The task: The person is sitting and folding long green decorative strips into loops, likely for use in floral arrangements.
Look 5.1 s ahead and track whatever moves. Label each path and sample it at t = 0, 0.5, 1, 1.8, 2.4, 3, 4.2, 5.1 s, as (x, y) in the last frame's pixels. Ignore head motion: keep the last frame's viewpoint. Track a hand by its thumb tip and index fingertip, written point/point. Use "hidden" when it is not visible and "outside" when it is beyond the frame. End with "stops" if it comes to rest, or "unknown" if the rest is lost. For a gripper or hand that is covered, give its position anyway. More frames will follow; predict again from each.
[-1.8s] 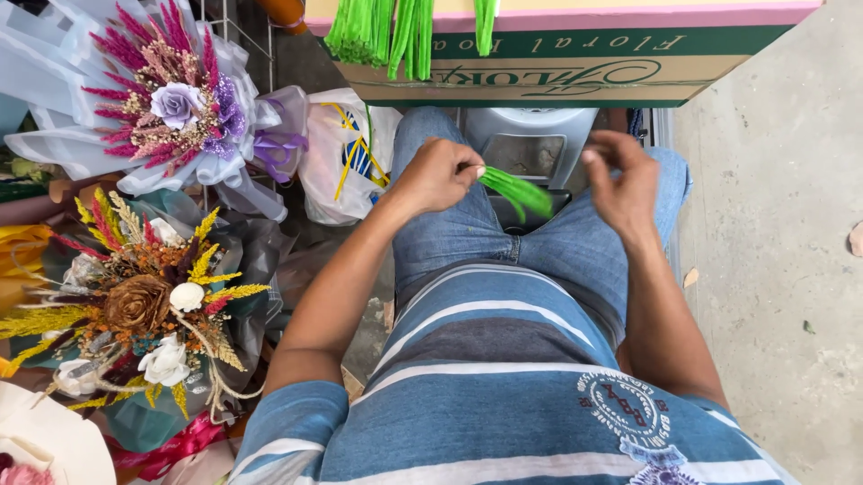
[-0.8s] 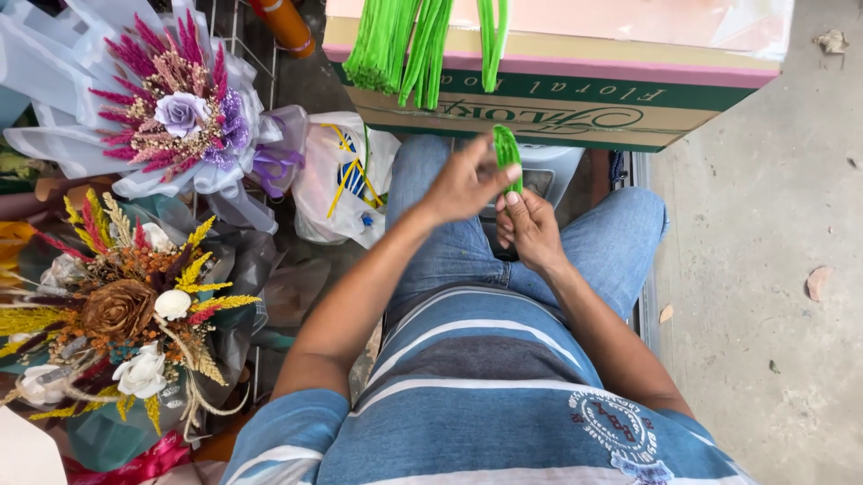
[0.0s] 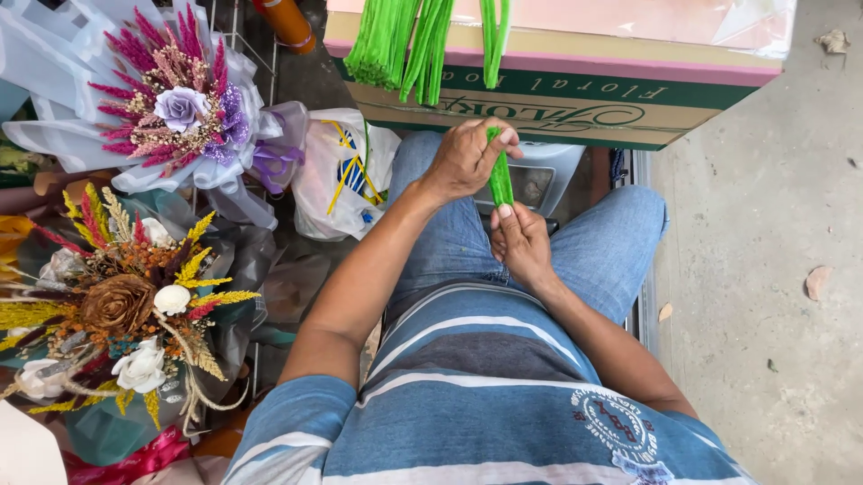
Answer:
folded green pipe cleaner bundle: (500, 171) (517, 158) (501, 153) (511, 145) (505, 166) (517, 161) (514, 194) (513, 177)
left hand: (513, 132)/(516, 139) (527, 159)/(531, 191) (535, 187)/(525, 182) (518, 179)/(533, 183) (494, 110)/(523, 129) (480, 118)/(495, 138) (524, 149)/(536, 168) (480, 101)/(512, 119)
right hand: (506, 204)/(493, 227) (515, 198)/(499, 217) (524, 190)/(522, 206) (511, 195)/(506, 213) (509, 213)/(500, 228) (518, 211)/(507, 220) (511, 235)/(503, 245) (523, 223)/(510, 231)

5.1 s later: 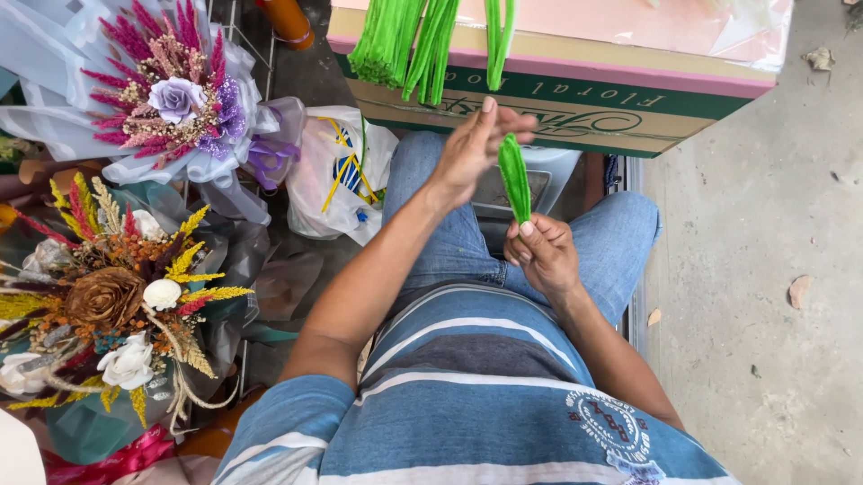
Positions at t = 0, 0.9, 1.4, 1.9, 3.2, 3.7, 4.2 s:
folded green pipe cleaner bundle: (514, 179) (526, 208) (531, 185) (528, 182) (483, 180) (506, 159) (533, 163)
left hand: (484, 102)/(514, 121) (526, 209)/(519, 211) (512, 187)/(513, 186) (517, 186)/(518, 180) (519, 214)/(529, 215) (536, 198)/(542, 195) (526, 184)/(526, 211)
right hand: (522, 225)/(509, 233) (526, 212)/(525, 230) (530, 196)/(530, 194) (528, 185)/(522, 192) (523, 224)/(522, 235) (527, 198)/(514, 200) (546, 209)/(526, 202)

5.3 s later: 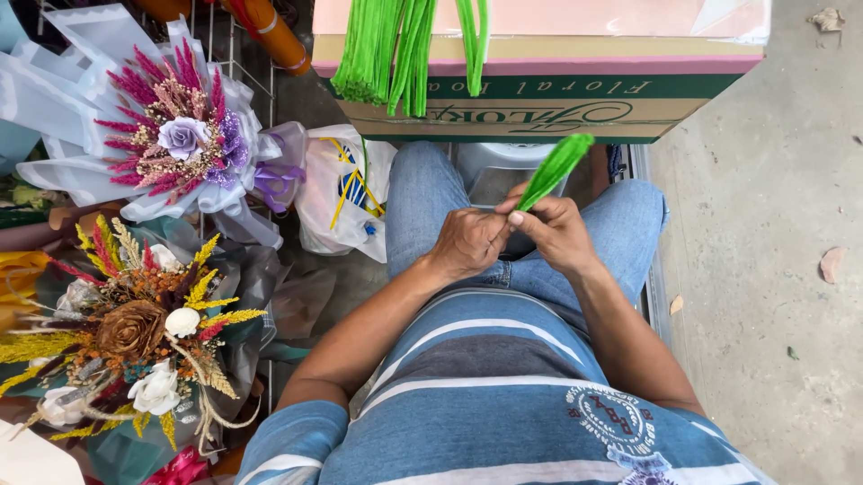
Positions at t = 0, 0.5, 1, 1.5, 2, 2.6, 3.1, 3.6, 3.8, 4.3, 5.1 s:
folded green pipe cleaner bundle: (550, 175) (502, 192) (495, 172) (504, 178) (502, 177) (520, 170) (522, 157) (528, 153) (524, 155) (528, 151) (497, 163)
left hand: (514, 222)/(500, 242) (506, 150)/(514, 167) (523, 183)/(523, 184) (518, 161)/(513, 169) (506, 133)/(512, 135) (525, 186)/(525, 203) (532, 170)/(536, 192) (529, 200)/(532, 188) (529, 196)/(527, 189) (534, 196)/(537, 193) (500, 128)/(510, 148)
right hand: (510, 211)/(503, 203) (492, 241)/(485, 252) (527, 199)/(507, 218) (511, 212)/(506, 231) (506, 212)/(499, 228) (511, 211)/(510, 219) (523, 203)/(508, 212) (506, 212)/(502, 218) (506, 204)/(509, 221) (517, 208)/(513, 221) (506, 216)/(501, 203)

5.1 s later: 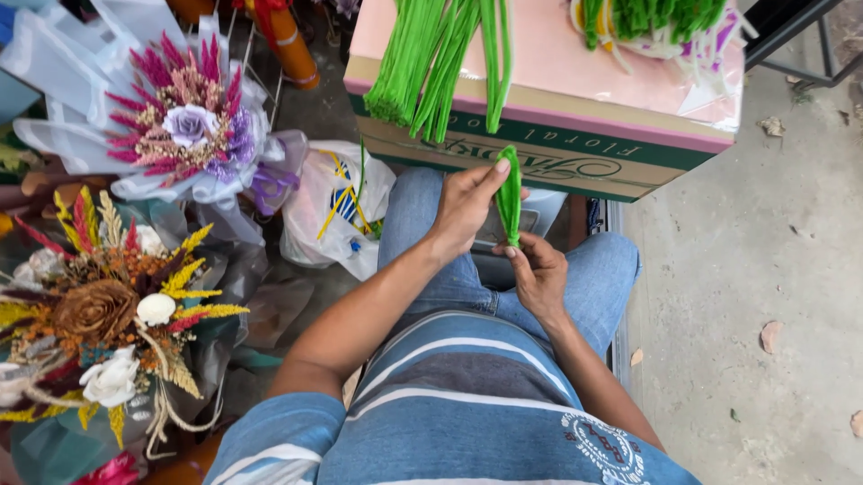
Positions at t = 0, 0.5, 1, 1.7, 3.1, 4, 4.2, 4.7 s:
folded green pipe cleaner bundle: (508, 197) (504, 219) (510, 217) (529, 175) (545, 164) (561, 176) (604, 135) outside
left hand: (519, 164)/(524, 184) (516, 179)/(511, 198) (514, 172)/(526, 197) (545, 216)/(536, 225) (550, 207)/(554, 205) (546, 233)/(552, 203) (491, 229)/(490, 222) (474, 255)/(473, 253)
right hand: (507, 247)/(504, 234) (506, 248)/(498, 247) (511, 245)/(504, 241) (519, 224)/(507, 230) (535, 219)/(524, 217) (552, 224)/(535, 224) (594, 186)/(574, 190) outside

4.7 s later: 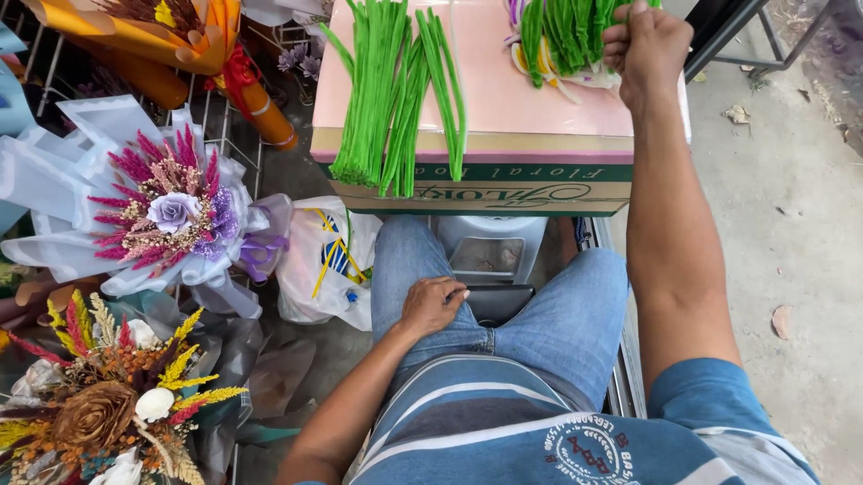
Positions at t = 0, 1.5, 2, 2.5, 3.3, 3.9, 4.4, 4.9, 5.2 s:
long green pipe cleaner bundle: hidden hidden hidden (428, 100) (480, 156) (363, 176) (341, 189) (423, 194) (446, 195)
single green pipe cleaner: hidden hidden hidden hidden hidden (509, 58) (448, 99) stops
left hand: (468, 293)/(467, 290) (458, 139)/(453, 136) (426, 114)/(428, 111) (429, 87)/(425, 68) (485, 232)/(479, 222) (404, 232)/(402, 230) (397, 242)/(394, 241) (449, 241)/(442, 238) (470, 253)/(470, 245)

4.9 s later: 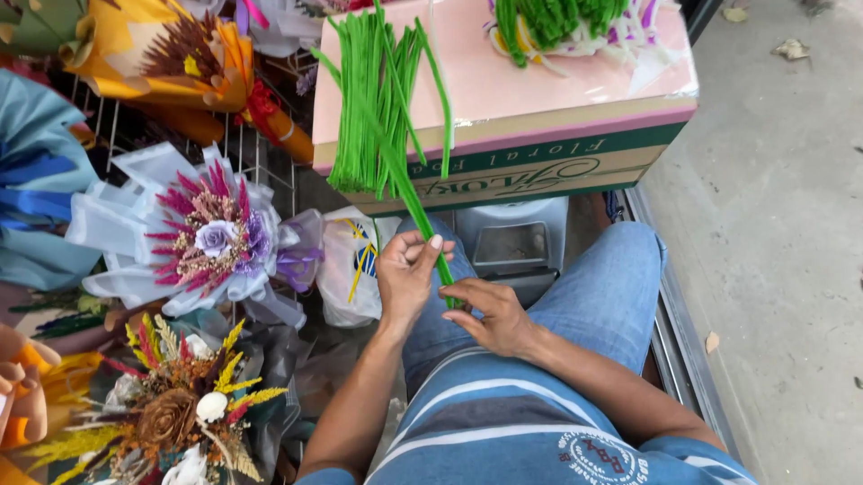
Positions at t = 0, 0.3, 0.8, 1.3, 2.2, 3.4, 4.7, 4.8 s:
long green pipe cleaner bundle: (409, 195) (430, 194) (432, 202) (467, 198) (511, 236) (485, 264) stops
left hand: (441, 237)/(437, 235) (460, 247)/(462, 239) (459, 234)/(462, 231) (477, 249)/(477, 240) (484, 309)/(483, 311) (476, 265)/(475, 268) (486, 262)/(492, 263) (483, 263)/(488, 266)
right hand: (444, 305)/(436, 287) (458, 290)/(452, 278) (474, 281)/(469, 268) (469, 288)/(470, 272) (503, 252)/(493, 239) (486, 269)/(489, 247) (492, 229)/(480, 230) (493, 229)/(481, 231)

